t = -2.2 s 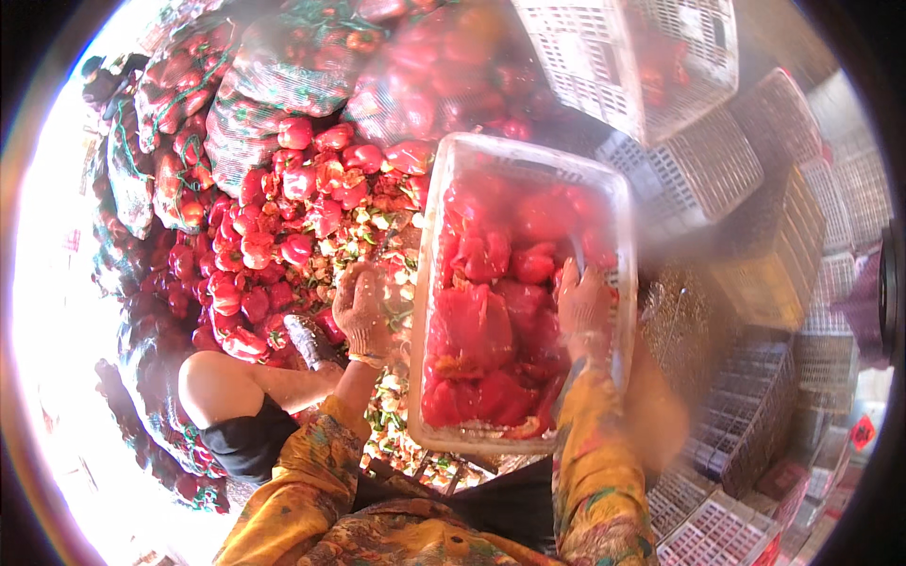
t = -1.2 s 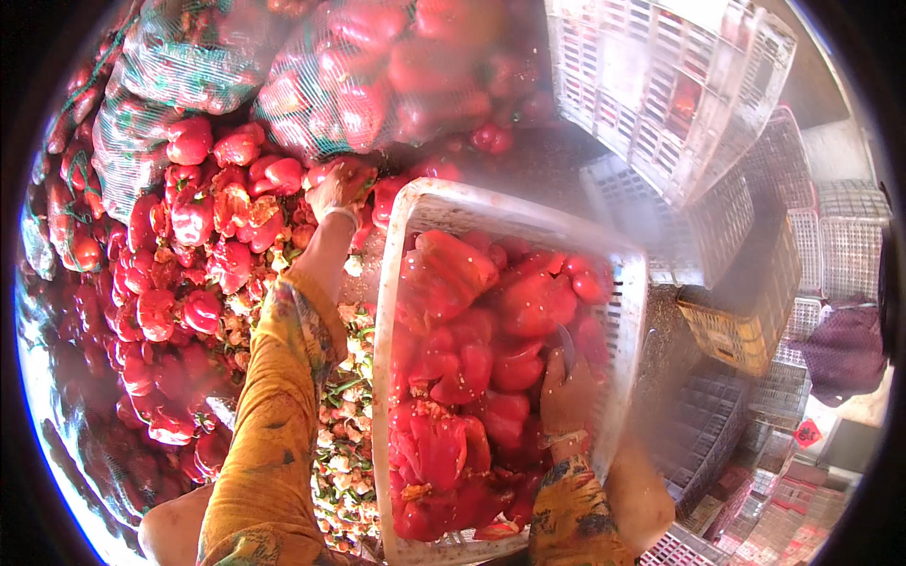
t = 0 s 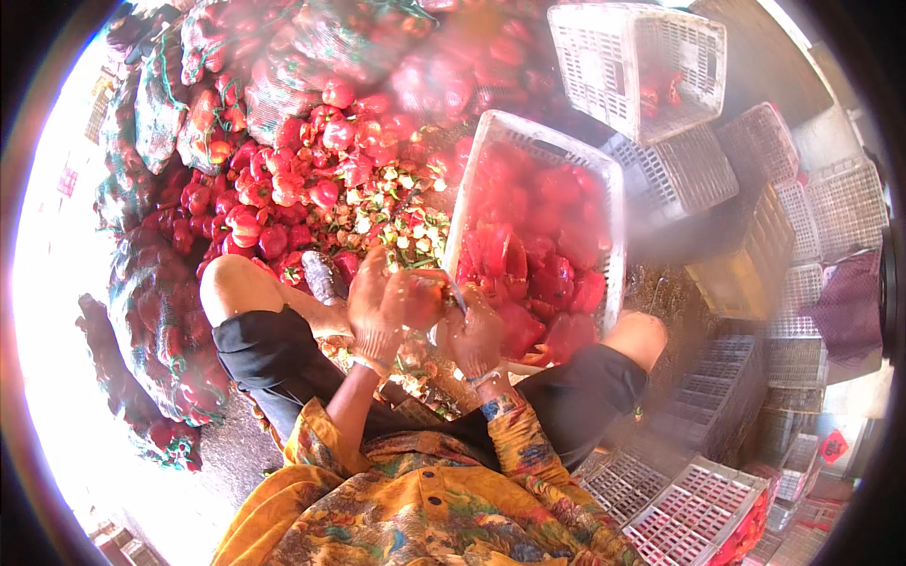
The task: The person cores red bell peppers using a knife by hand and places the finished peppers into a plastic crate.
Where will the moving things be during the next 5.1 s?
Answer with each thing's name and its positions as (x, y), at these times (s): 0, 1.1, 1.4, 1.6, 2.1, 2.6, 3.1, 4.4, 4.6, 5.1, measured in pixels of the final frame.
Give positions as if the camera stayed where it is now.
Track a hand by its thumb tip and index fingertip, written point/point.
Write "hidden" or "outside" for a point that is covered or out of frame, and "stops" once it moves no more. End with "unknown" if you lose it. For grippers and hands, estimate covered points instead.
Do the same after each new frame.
curved knife: (457, 297) (490, 307) (533, 206) (487, 212) (519, 287) (536, 291) (502, 299) (548, 315) (523, 354) (480, 300)
orange-red bell pepper: (422, 300) (443, 299) (437, 287) (441, 294) (444, 285) (459, 291) (439, 293) (501, 300) (487, 284) (487, 280)
left hand: (404, 273)/(390, 251) (444, 270)/(438, 271) (446, 267)/(443, 278) (442, 271)/(444, 269) (389, 244)/(425, 249) (423, 278)/(455, 259) (427, 274)/(437, 249) (462, 286)/(474, 290) (449, 273)/(459, 277) (448, 294)/(439, 265)
right hand: (453, 303)/(452, 290) (475, 309)/(482, 299) (505, 221)/(503, 221) (471, 227)/(474, 228) (483, 297)/(483, 283) (510, 298)/(504, 280) (467, 317)/(486, 284) (516, 321)/(531, 302) (500, 361)/(508, 350) (479, 338)/(493, 329)

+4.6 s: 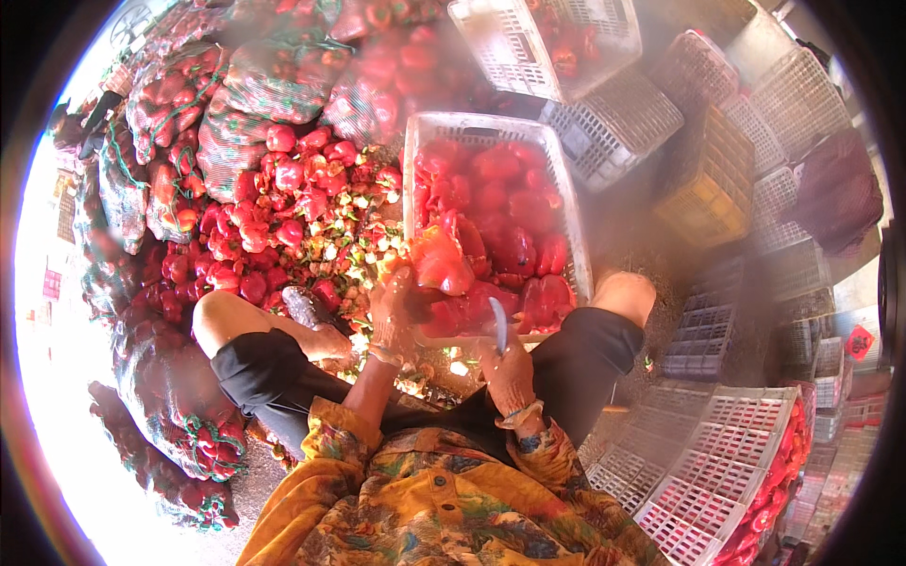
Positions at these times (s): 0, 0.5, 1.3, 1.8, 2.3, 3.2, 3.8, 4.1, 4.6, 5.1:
curved knife: (500, 325) (439, 281) (467, 315) (470, 311) (497, 277) (609, 292) (507, 216) (486, 280) (490, 152) (472, 153)
orange-red bell pepper: (439, 263) (438, 259) (477, 271) (488, 283) (488, 283) (488, 283) (488, 283) (488, 283) hidden hidden
left hand: (405, 266)/(419, 269) (410, 285)/(397, 262) (437, 279)/(437, 271) (436, 271)/(446, 275) (434, 267)/(455, 279) (438, 291)/(440, 275) (437, 289)/(437, 279) (431, 285)/(427, 276) (432, 299)/(432, 281) (428, 305)/(429, 286)
right hand: (479, 337)/(486, 326) (447, 316)/(458, 305) (460, 323)/(472, 307) (468, 335)/(481, 326) (475, 311)/(493, 287) (584, 288)/(584, 282) (529, 240)/(536, 229) (489, 308)/(499, 277) (477, 176)/(486, 177) (446, 169)/(449, 173)

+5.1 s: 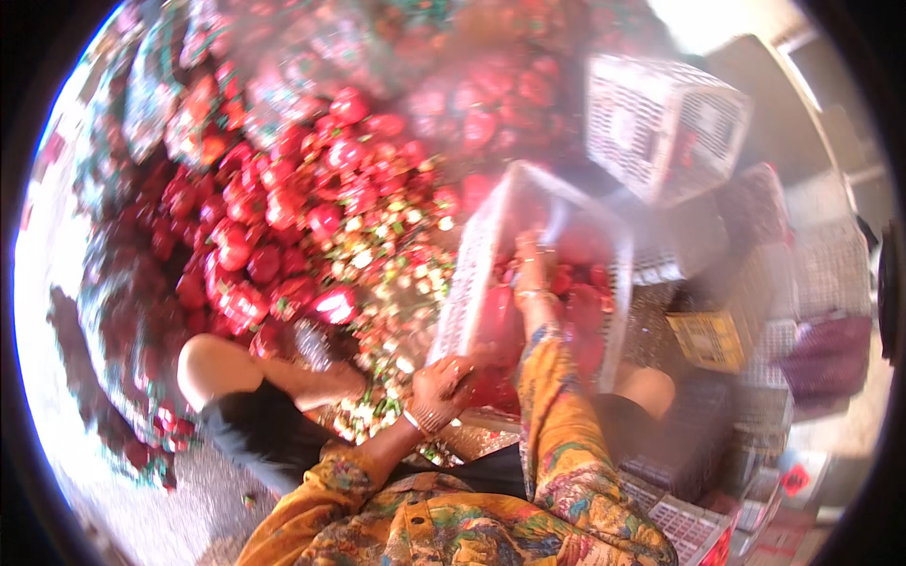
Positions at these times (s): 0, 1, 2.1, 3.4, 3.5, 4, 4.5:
curved knife: (555, 226) (548, 213) (480, 330) (492, 333) (507, 310) (452, 350) (549, 287)
red bell pepper: (335, 304) (339, 305) (443, 363) (457, 357) (466, 357) (426, 367) (437, 358)
left hand: (468, 378)/(477, 362) (352, 309)/(334, 289) (447, 372)/(452, 338) (446, 299)/(439, 309) (449, 301)/(441, 312) (433, 320)/(421, 315) (437, 327)/(434, 322)
right hand: (524, 232)/(523, 234) (525, 229)/(527, 235) (465, 352)/(462, 350) (479, 343)/(477, 350) (489, 327)/(484, 336) (452, 373)/(467, 358) (523, 308)/(502, 306)

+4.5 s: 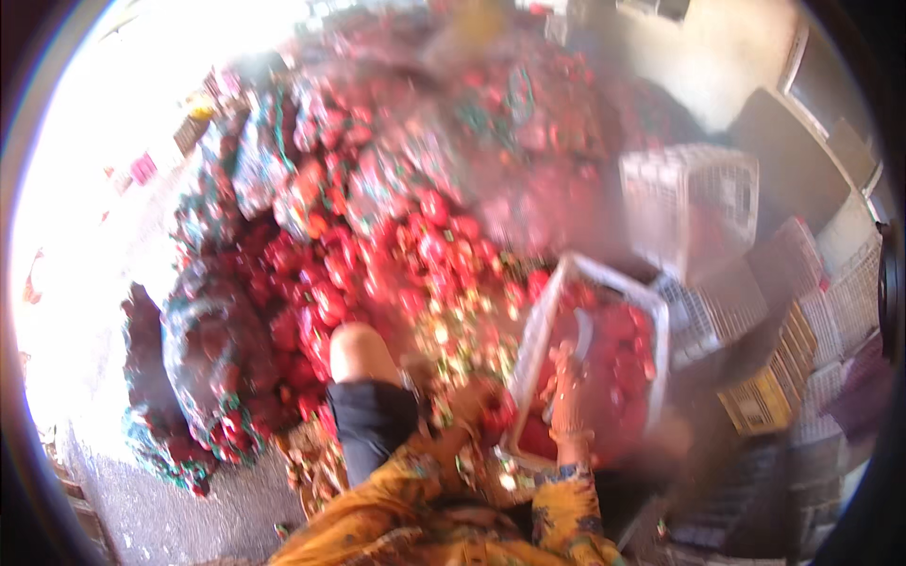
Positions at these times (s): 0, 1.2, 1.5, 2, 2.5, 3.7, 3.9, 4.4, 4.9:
curved knife: (583, 337) (597, 352) (608, 282) (576, 300) (575, 311) (568, 376) (559, 386) (641, 387) (591, 350)
red bell pepper: hidden hidden hidden hidden (423, 291) (544, 393) (543, 410) (582, 406) (576, 414)
left hand: (497, 389)/(496, 387) (507, 378)/(508, 373) (504, 391)/(502, 386) (452, 336)/(456, 336) (430, 285)/(429, 288) (537, 402)/(534, 370) (533, 413)/(540, 380) (585, 411)/(595, 367) (513, 375)/(510, 364)
right hand: (563, 351)/(549, 356) (589, 356)/(588, 357) (594, 292)/(586, 303) (562, 307)/(568, 318) (561, 314)/(568, 324) (565, 394)/(570, 381) (561, 405)/(565, 396) (626, 394)/(626, 392) (575, 368)/(574, 356)

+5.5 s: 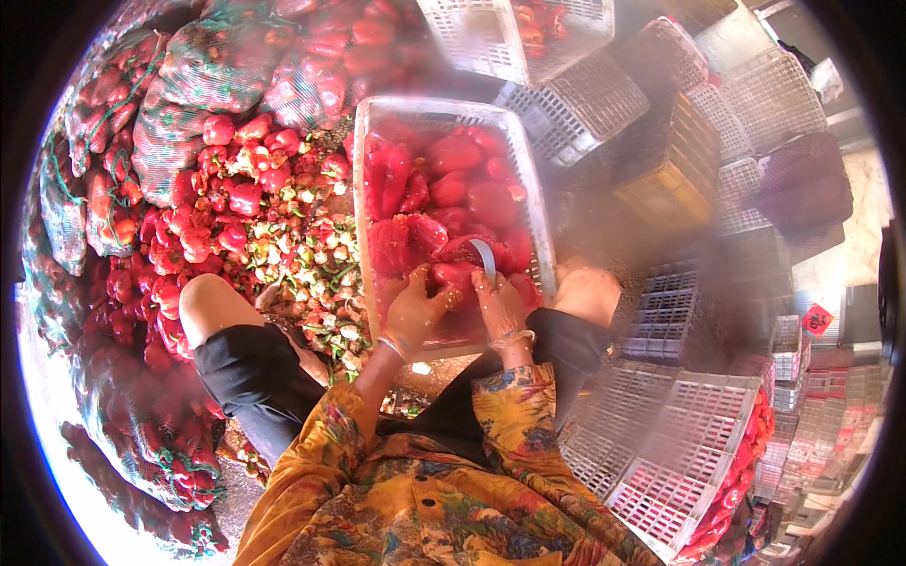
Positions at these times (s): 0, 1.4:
curved knife: (487, 262) (371, 287)
left hand: (454, 297)/(434, 271) (363, 300)/(312, 254)
right hand: (481, 272)/(487, 281) (379, 317)/(388, 311)

